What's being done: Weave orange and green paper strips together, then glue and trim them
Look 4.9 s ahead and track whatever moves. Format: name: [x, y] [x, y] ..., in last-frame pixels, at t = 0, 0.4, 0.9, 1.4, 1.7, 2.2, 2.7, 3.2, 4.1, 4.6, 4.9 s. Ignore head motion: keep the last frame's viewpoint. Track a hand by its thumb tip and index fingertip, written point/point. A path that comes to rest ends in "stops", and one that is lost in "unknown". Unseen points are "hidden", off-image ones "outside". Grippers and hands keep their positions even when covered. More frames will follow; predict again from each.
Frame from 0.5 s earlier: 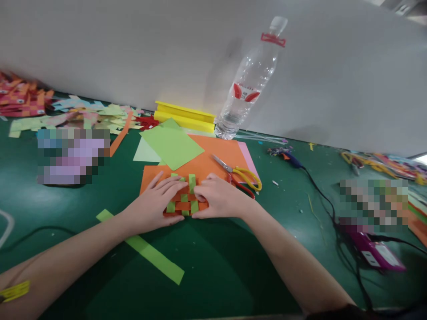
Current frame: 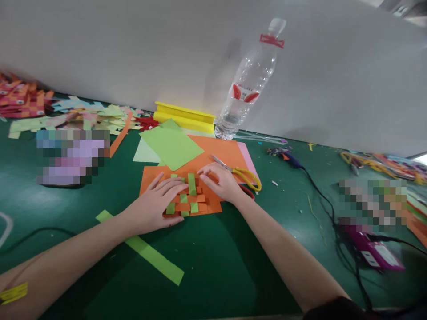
left hand: [183, 216]/[188, 188] [183, 216]/[189, 188] [183, 216]/[188, 189] [183, 215]/[188, 189] [182, 210]/[185, 187] [166, 188]/[169, 178] [168, 192]/[173, 182] [172, 197]/[177, 192] [173, 198]/[169, 197] [173, 197]/[173, 192] [170, 193]/[171, 189]
right hand: [202, 176]/[204, 179] [201, 179]/[198, 184] [201, 183]/[202, 192] [202, 184]/[203, 192] [193, 202]/[191, 186] [185, 225]/[183, 193] [186, 221]/[185, 193] [186, 220]/[186, 194] [195, 218]/[194, 191] [192, 222]/[192, 193] unknown

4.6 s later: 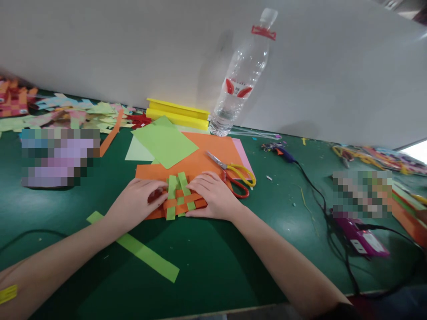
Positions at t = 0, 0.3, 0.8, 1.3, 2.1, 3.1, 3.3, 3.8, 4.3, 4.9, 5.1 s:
orange and green woven paper strips: [179, 197] [178, 197] [177, 197] [177, 197] [178, 198] [187, 188] [180, 190] [177, 200] [175, 196] [171, 194] [169, 192]
left hand: [166, 194]/[167, 190] [163, 190]/[165, 186] [164, 192]/[165, 188] [164, 190]/[164, 184] [172, 197]/[177, 193] [167, 203]/[177, 202] [170, 200]/[169, 190] [175, 202]/[177, 204] [170, 194]/[171, 193] [167, 185]/[166, 191] [166, 183]/[164, 193]

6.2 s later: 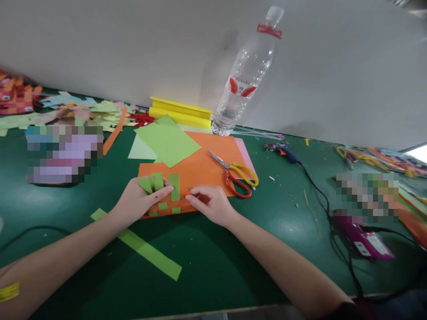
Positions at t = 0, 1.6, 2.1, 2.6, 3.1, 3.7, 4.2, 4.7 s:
left hand: [172, 188]/[158, 200] [169, 186]/[162, 196] [169, 185]/[164, 192] [169, 183]/[162, 191] [164, 178]/[161, 184] stops
right hand: [187, 197]/[189, 202] [185, 201]/[195, 202] [188, 193]/[207, 198] [189, 191]/[200, 198] [188, 196]/[194, 202] [192, 193]/[195, 198] stops

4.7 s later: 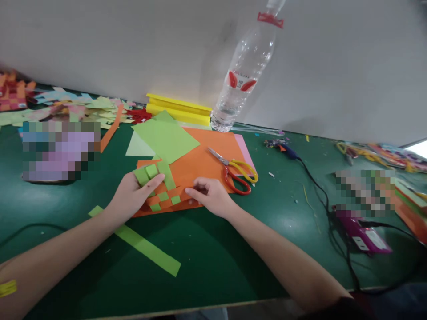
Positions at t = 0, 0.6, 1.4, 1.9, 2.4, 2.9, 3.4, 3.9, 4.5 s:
orange and green woven paper strips: [165, 189] [169, 178] [166, 180] [166, 186] [167, 187] [167, 186] [166, 192] [165, 190] [166, 187]
right hand: [186, 190]/[193, 193] [195, 182]/[195, 187] [193, 188]/[192, 192] [188, 192]/[191, 193] [190, 189]/[192, 191] [191, 188]/[193, 190] [189, 191]/[188, 193] [186, 194]/[193, 195] [191, 186]/[196, 192]

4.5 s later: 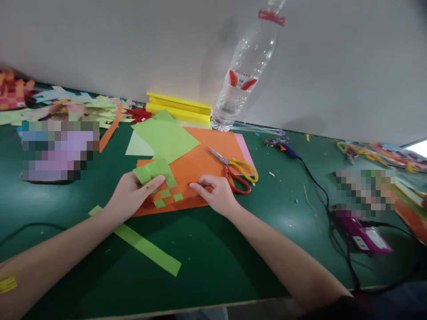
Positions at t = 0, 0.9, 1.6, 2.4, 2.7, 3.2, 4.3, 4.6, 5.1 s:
orange and green woven paper strips: [165, 187] [164, 178] [165, 177] [166, 174] [165, 175] [167, 176] [160, 190] [161, 189] [163, 196]
left hand: [164, 179]/[164, 179] [174, 190]/[173, 195] [173, 188]/[171, 193] [176, 196]/[177, 190] [175, 197]/[176, 190] [176, 193]/[171, 199] [163, 176]/[156, 179] [161, 173]/[158, 169] [170, 183]/[165, 181]
right hand: [191, 185]/[196, 192] [188, 188]/[195, 197] [190, 186]/[200, 192] [193, 188]/[195, 189] [188, 195]/[193, 198] [190, 194]/[194, 195] [182, 197]/[192, 198] [184, 193]/[191, 196] [186, 192]/[187, 192]

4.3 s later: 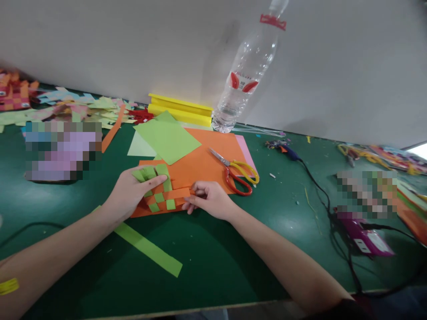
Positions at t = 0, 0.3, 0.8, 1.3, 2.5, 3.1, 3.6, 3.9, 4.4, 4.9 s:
orange and green woven paper strips: [161, 191] [162, 190] [165, 197] [165, 197] [169, 189] [181, 179] [188, 207] [188, 207] [188, 202] [189, 202]
left hand: [165, 177]/[158, 180] [163, 174]/[160, 170] [172, 184]/[167, 182] [170, 183]/[165, 182] [167, 184]/[168, 174] [168, 178]/[168, 183] [179, 197]/[182, 195] [178, 194]/[182, 188] [176, 192]/[181, 183] [175, 191]/[180, 186]
right hand: [184, 198]/[194, 199] [185, 194]/[192, 197] [188, 193]/[188, 193] [190, 191]/[187, 195] [188, 193]/[189, 195] [200, 184]/[194, 183] [196, 182]/[195, 186] [195, 182]/[195, 186] [196, 179]/[195, 180] [197, 179]/[195, 179]

